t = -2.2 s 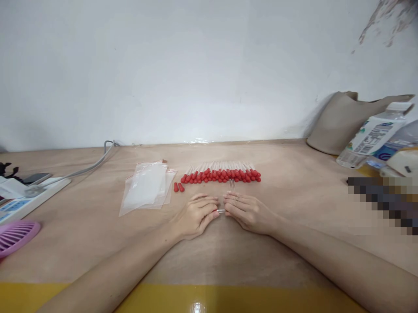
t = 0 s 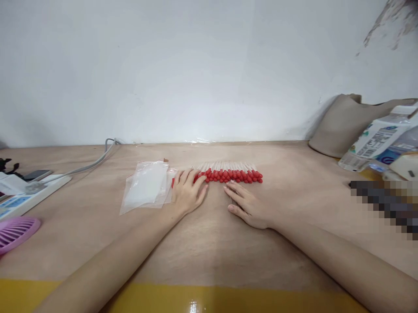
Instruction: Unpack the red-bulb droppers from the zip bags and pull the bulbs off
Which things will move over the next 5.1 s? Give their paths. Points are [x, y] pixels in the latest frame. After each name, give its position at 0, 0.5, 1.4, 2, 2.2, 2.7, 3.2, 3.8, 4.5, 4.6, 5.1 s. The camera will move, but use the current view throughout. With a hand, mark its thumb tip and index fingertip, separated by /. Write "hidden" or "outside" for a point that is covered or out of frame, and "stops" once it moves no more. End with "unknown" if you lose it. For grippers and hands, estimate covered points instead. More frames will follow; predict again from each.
red rubber bulb: hidden hidden [212, 205] [215, 207] [216, 208] [218, 209] [216, 211] [172, 175] [174, 186] stops
clear glass dropper tube: hidden hidden [225, 205] [224, 206] [223, 206] [225, 208] [225, 211] [230, 184] hidden hidden hidden
left hand: [206, 186]/[207, 178] [208, 171]/[205, 171] [209, 209]/[211, 204] [220, 208]/[224, 203] [221, 210]/[225, 204] [219, 211]/[222, 209] [214, 213]/[218, 210] [174, 177]/[174, 170] [185, 189]/[184, 181] [184, 189]/[182, 184] [184, 180]/[181, 178]
right hand: [231, 209]/[224, 189] [233, 202]/[228, 185] [231, 208]/[225, 203] [228, 210]/[222, 198] [228, 210]/[220, 201] [231, 212]/[226, 210] [236, 212]/[229, 209] [233, 188]/[230, 188] [222, 215]/[224, 199] [222, 215]/[224, 199] [228, 206]/[227, 198]

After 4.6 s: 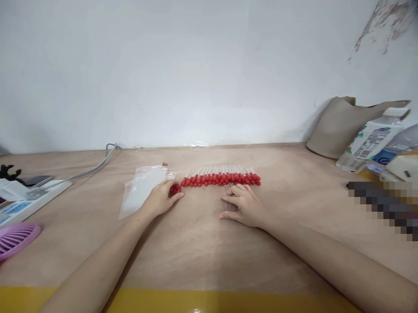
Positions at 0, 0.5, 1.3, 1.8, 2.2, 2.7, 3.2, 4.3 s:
red rubber bulb: hidden hidden [220, 204] [219, 208] [220, 209] [219, 212] [219, 214] hidden
clear glass dropper tube: hidden hidden [232, 204] [226, 206] [225, 208] [224, 211] stops
left hand: [183, 193]/[181, 187] [183, 184]/[180, 182] [211, 207]/[215, 205] [221, 212]/[226, 202] [222, 212]/[227, 203] [220, 214]/[224, 211] [219, 216]/[224, 215] [220, 215]/[226, 208]
right hand: [221, 218]/[222, 202] [226, 209]/[225, 201] [234, 209]/[228, 193] [231, 210]/[226, 204] [229, 211]/[223, 205] [230, 215]/[226, 213] [230, 217]/[229, 218] [227, 215]/[221, 214]

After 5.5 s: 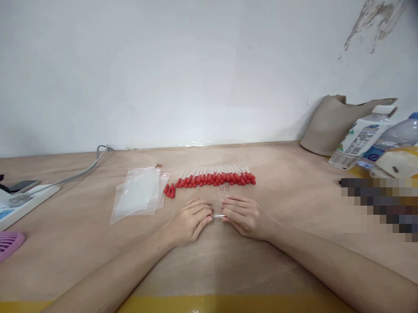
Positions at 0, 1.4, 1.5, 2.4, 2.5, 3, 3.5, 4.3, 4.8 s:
red rubber bulb: [212, 217] [164, 188] stops
left hand: [209, 218]/[213, 216] [162, 182]/[164, 181] [161, 182]/[163, 181] [180, 180]/[176, 184] [180, 177]/[175, 182] [203, 205]/[205, 205] [213, 213]/[217, 198] [214, 212]/[219, 203] [214, 214]/[218, 209]
right hand: [227, 217]/[223, 216] [213, 214]/[216, 204] [213, 214]/[215, 204] [225, 208]/[224, 201] [225, 208]/[224, 201] [226, 205]/[224, 186] [223, 210]/[216, 203] [221, 212]/[215, 205] [222, 214]/[218, 214]

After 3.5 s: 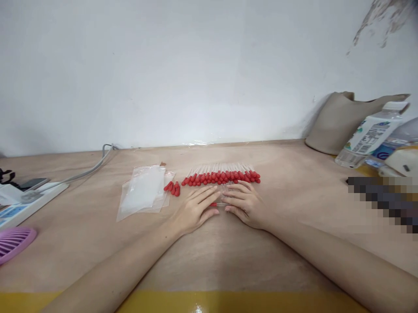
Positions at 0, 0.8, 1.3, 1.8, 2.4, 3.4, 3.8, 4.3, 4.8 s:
red rubber bulb: [213, 205] hidden hidden hidden [216, 211] [177, 184] [164, 175] [166, 186] hidden
clear glass dropper tube: [222, 204] [222, 206] [222, 207] [222, 210] [224, 212] [230, 189] [224, 188] hidden hidden
left hand: [218, 211]/[221, 196] [218, 209]/[224, 201] [219, 211]/[222, 207] [216, 213]/[221, 211] [214, 214]/[218, 213] [186, 187]/[191, 182] [165, 178]/[165, 173] [173, 183]/[171, 180] [177, 184]/[176, 182]
right hand: [227, 208]/[221, 201] [226, 210]/[219, 203] [227, 212]/[222, 212] [228, 215]/[227, 215] [231, 214]/[227, 212] [238, 196]/[231, 189] [226, 190]/[221, 190] [216, 213]/[218, 202] [216, 209]/[219, 196]

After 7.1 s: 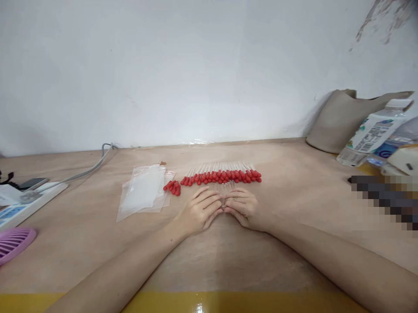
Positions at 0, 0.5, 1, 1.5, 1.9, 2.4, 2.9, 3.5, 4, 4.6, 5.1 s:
red rubber bulb: hidden [217, 209] [205, 204] [161, 172] [162, 183] stops
clear glass dropper tube: [223, 205] [222, 209] [234, 191] [223, 183] [221, 194] hidden hidden hidden hidden hidden hidden
clear glass dropper tube: hidden hidden hidden hidden hidden hidden hidden hidden [224, 200] [221, 204] [220, 209]
left hand: [221, 210]/[224, 205] [218, 212]/[221, 209] [204, 204]/[209, 200] [162, 175]/[163, 170] [167, 179]/[165, 180] [217, 213]/[212, 202] [214, 203]/[209, 200] [196, 176]/[194, 178] [205, 207]/[208, 204] [217, 207]/[222, 201] [216, 211]/[220, 209]
right hand: [227, 209]/[224, 210] [229, 211]/[225, 211] [240, 194]/[235, 192] [230, 187]/[228, 190] [223, 196]/[220, 195] [217, 209]/[220, 197] [234, 190]/[234, 193] [235, 191]/[235, 195] [226, 206]/[220, 193] [222, 207]/[218, 203] [226, 212]/[221, 211]

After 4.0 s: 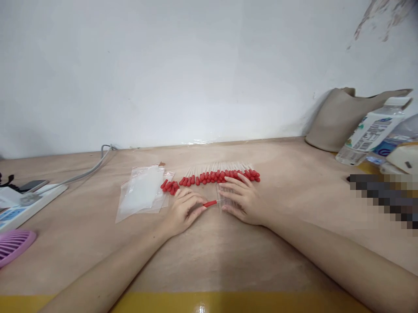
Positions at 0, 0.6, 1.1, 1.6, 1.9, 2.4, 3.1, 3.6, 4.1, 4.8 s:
red rubber bulb: [210, 203] [215, 205] [215, 210] [213, 211] [201, 208] [163, 177] hidden hidden hidden hidden
clear glass dropper tube: [223, 200] [220, 204] [219, 209] [220, 211] [223, 202] [229, 188] hidden hidden hidden hidden
left hand: [204, 207]/[207, 204] [216, 208]/[221, 202] [215, 212]/[219, 210] [213, 214]/[217, 211] [202, 207]/[206, 204] [164, 179]/[161, 174] [224, 218]/[223, 197] [220, 213]/[222, 196] [222, 215]/[222, 195] [203, 179]/[199, 178]
right hand: [225, 206]/[219, 193] [221, 208]/[217, 203] [225, 212]/[220, 212] [227, 214]/[221, 212] [231, 206]/[225, 203] [235, 193]/[229, 189] [232, 193]/[230, 193] [229, 217]/[227, 190] [225, 215]/[227, 184] [226, 219]/[228, 183]

